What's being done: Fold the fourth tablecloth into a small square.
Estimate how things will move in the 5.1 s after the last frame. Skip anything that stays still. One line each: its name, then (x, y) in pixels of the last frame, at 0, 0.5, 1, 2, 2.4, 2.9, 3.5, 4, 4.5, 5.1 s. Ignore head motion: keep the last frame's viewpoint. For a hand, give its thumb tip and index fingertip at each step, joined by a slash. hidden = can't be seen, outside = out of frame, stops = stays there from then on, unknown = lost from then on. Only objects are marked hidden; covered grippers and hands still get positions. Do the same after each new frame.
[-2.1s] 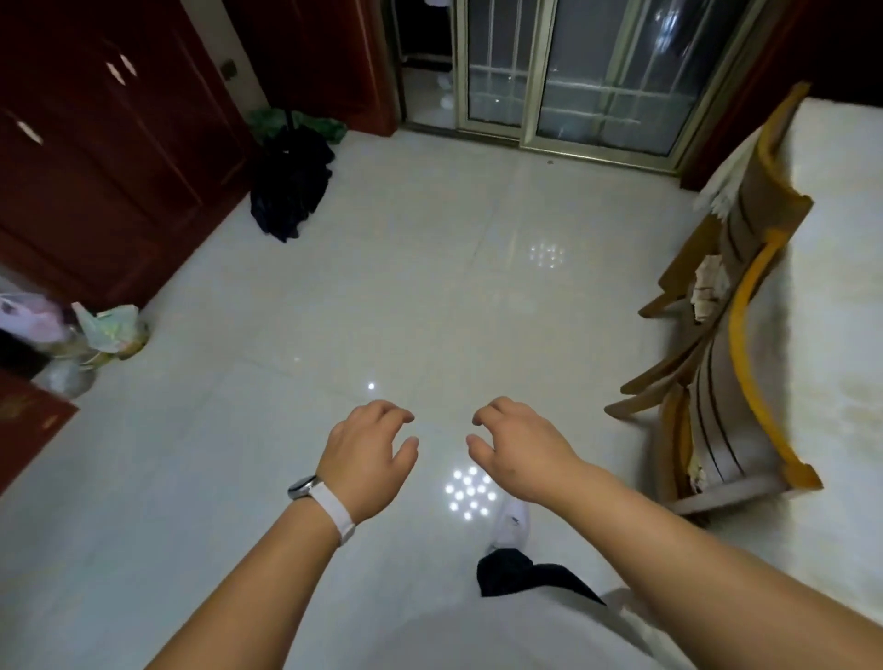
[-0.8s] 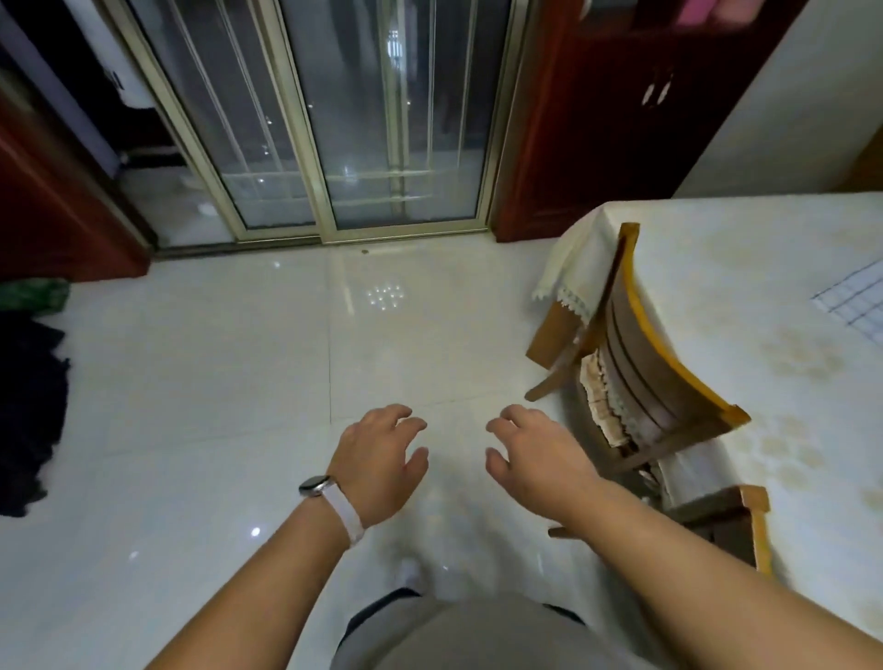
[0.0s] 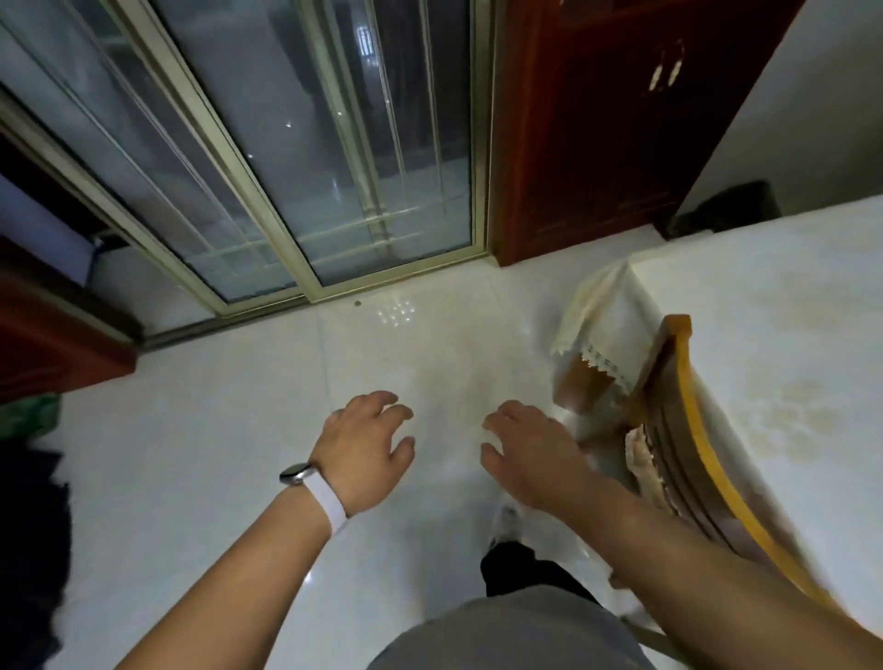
left hand: (410, 441)/(406, 422) (482, 271)/(480, 254) (489, 192)/(488, 197) (570, 91)/(569, 104) (675, 61)/(681, 63) (809, 70)/(822, 78) outside outside outside outside
right hand: (482, 440)/(483, 417) (541, 271)/(540, 261) (544, 191)/(552, 192) (608, 112)/(618, 119) (717, 77)/(725, 87) (829, 97)/(836, 114) outside outside outside outside

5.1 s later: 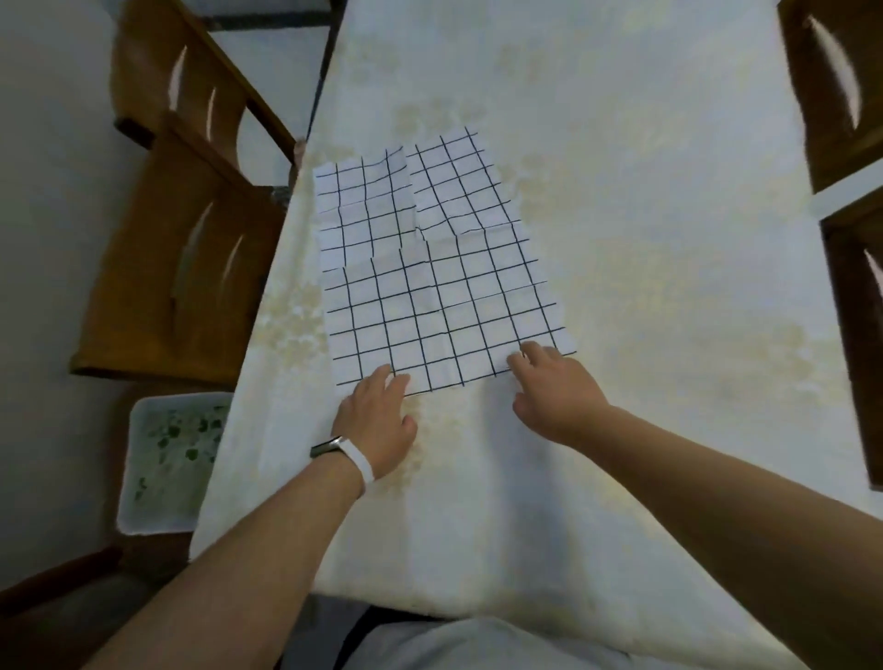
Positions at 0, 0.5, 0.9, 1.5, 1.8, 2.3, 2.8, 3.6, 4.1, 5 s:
white grid-patterned tablecloth: (430, 267) (430, 263) (430, 265) (448, 295) (449, 310) (435, 347) (429, 381) (420, 352) (431, 346) (442, 347)
left hand: (409, 413)/(404, 371) (422, 385)/(419, 355) (404, 401)/(402, 396) (393, 418)/(403, 417) (378, 451)/(394, 438) (370, 489)/(370, 484) (350, 523)/(343, 523) (313, 382)/(328, 378) (340, 276)/(360, 269) (370, 266)/(383, 258)
right hand: (524, 393)/(516, 365) (515, 378)/(516, 365) (514, 379)/(508, 371) (513, 417)/(513, 408) (499, 459)/(504, 428) (531, 499)/(526, 496) (520, 524)/(523, 524) (511, 404)/(497, 391) (509, 283)/(490, 279) (490, 259)/(482, 254)

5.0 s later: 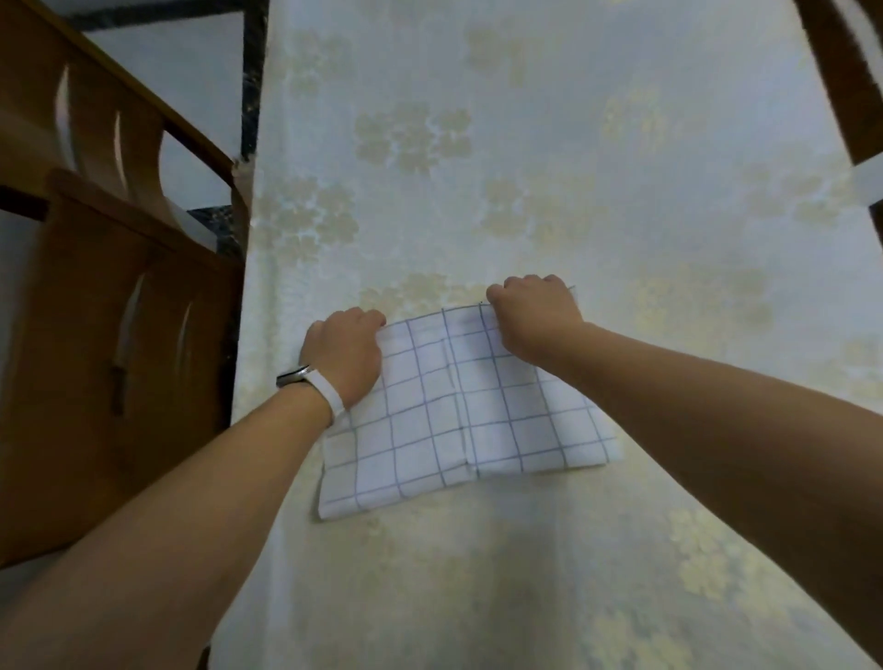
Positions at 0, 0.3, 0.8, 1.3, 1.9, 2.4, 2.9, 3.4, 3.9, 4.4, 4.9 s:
white grid-patterned tablecloth: (457, 401) (455, 399) (451, 401) (459, 401) (456, 470) (469, 495) (467, 504) (479, 488) (507, 484) (524, 574) (545, 623)
left hand: (366, 336)/(378, 320) (386, 363)/(388, 340) (404, 534)/(404, 500) (376, 527)/(384, 509) (375, 597)/(374, 591) (334, 644)/(354, 630) (317, 651)/(333, 639) (488, 554)/(492, 535) (609, 504)/(635, 489) (619, 502)/(646, 490) (651, 499)/(651, 502)
right hand: (513, 309)/(499, 301) (528, 327)/(514, 307) (567, 476)/(556, 447) (576, 490)/(564, 470) (610, 553)/(600, 542) (633, 634)/(613, 593) (618, 604)/(592, 558) (628, 576)/(638, 546) (632, 548)/(638, 541) (683, 568)/(672, 536) (734, 612)/(731, 571)

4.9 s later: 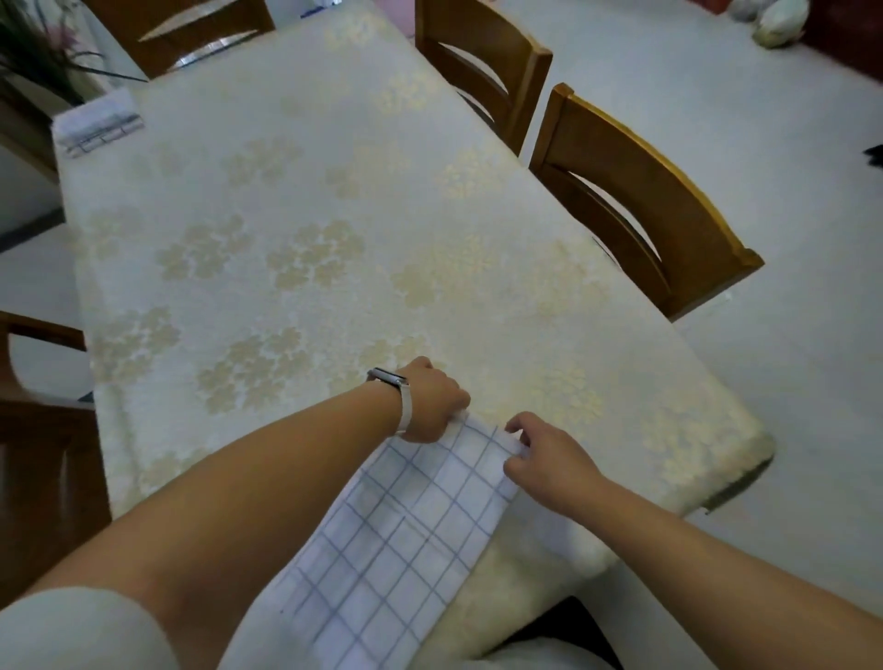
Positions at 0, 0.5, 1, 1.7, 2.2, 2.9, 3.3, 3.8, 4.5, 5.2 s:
white grid-patterned tablecloth: (390, 539) (371, 576) (341, 640) (351, 592) (358, 583) (354, 605) (349, 600) (350, 599) (355, 585) (358, 595)
left hand: (440, 413)/(445, 415) (404, 432)/(402, 433) (300, 576)/(300, 572) (262, 659)/(280, 639) (329, 627)/(342, 607) (386, 583)/(384, 500) (382, 594)/(377, 497) (371, 594)/(355, 509) (328, 646)/(315, 612) (328, 634)/(329, 632)
right hand: (511, 457)/(506, 432) (477, 484)/(489, 489) (420, 665)/(426, 647) outside/(422, 664) outside/(420, 655) (423, 607)/(412, 573) (435, 633)/(413, 582) (425, 624)/(402, 570) (415, 560)/(387, 536) (391, 551)/(380, 546)

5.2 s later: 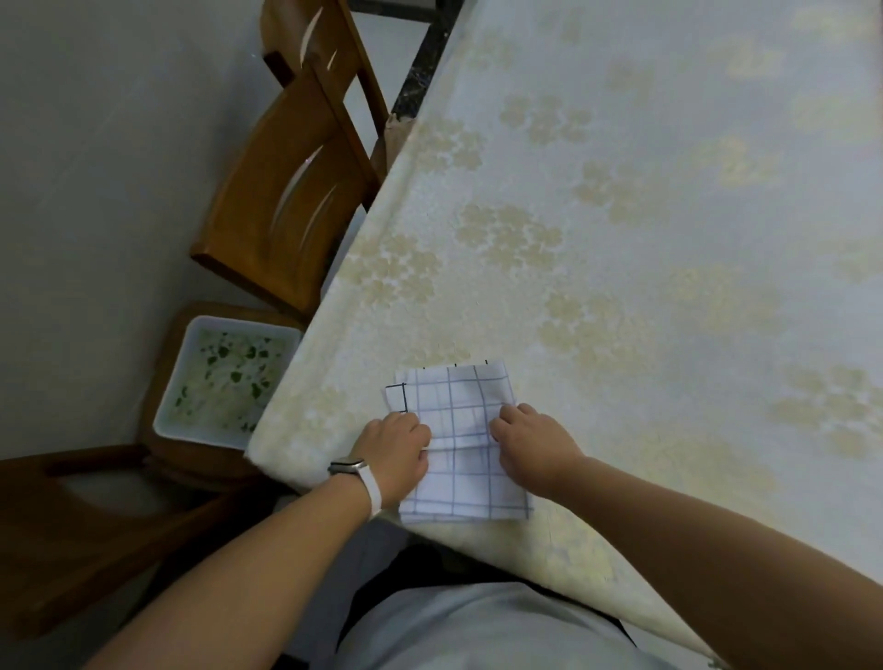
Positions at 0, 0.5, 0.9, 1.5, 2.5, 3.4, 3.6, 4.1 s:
white grid-patterned tablecloth: (459, 445) (471, 428) (500, 388) (523, 367) (522, 372) stops
left hand: (425, 445)/(423, 445) (421, 411)/(416, 415) (454, 351)/(463, 341) (485, 327)/(493, 309) (469, 400)/(468, 388) (488, 377)/(470, 391) (488, 372)/(472, 376) (495, 346)/(465, 315)
right hand: (505, 444)/(496, 432) (528, 411)/(532, 410) (554, 358)/(551, 353) (580, 353)/(574, 334) (558, 411)/(561, 399) (560, 373)/(593, 362) (563, 372)/(584, 374) (568, 376)/(582, 370)

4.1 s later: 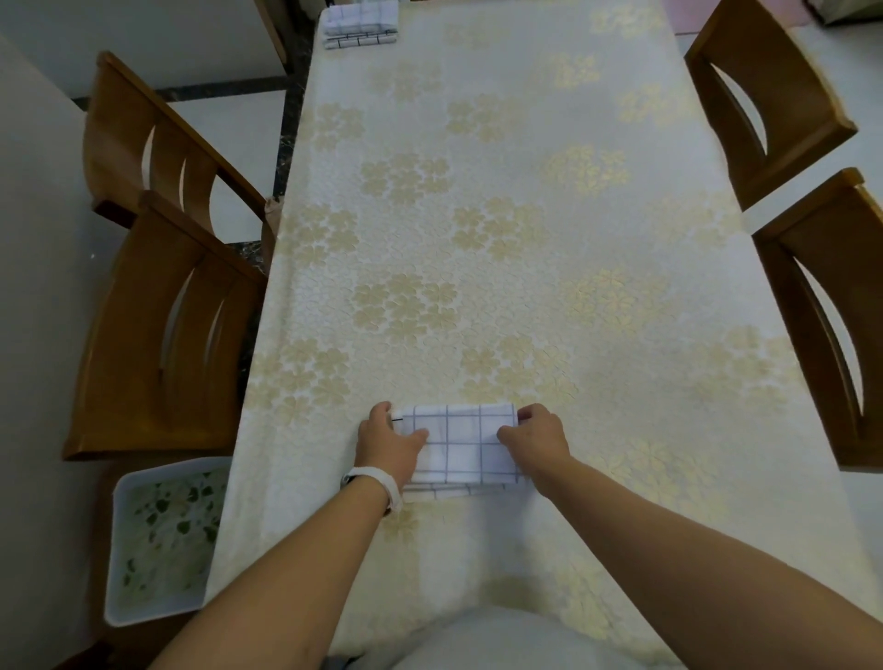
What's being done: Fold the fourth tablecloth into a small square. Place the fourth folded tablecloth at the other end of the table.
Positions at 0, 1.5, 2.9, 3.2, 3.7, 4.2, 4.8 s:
white grid-patterned tablecloth: (458, 448) (451, 508) outside outside outside outside outside
left hand: (424, 428)/(387, 402) (406, 488)/(410, 475) outside outside outside outside outside
right hand: (502, 432)/(515, 418) (505, 472)/(505, 470) outside outside outside outside outside

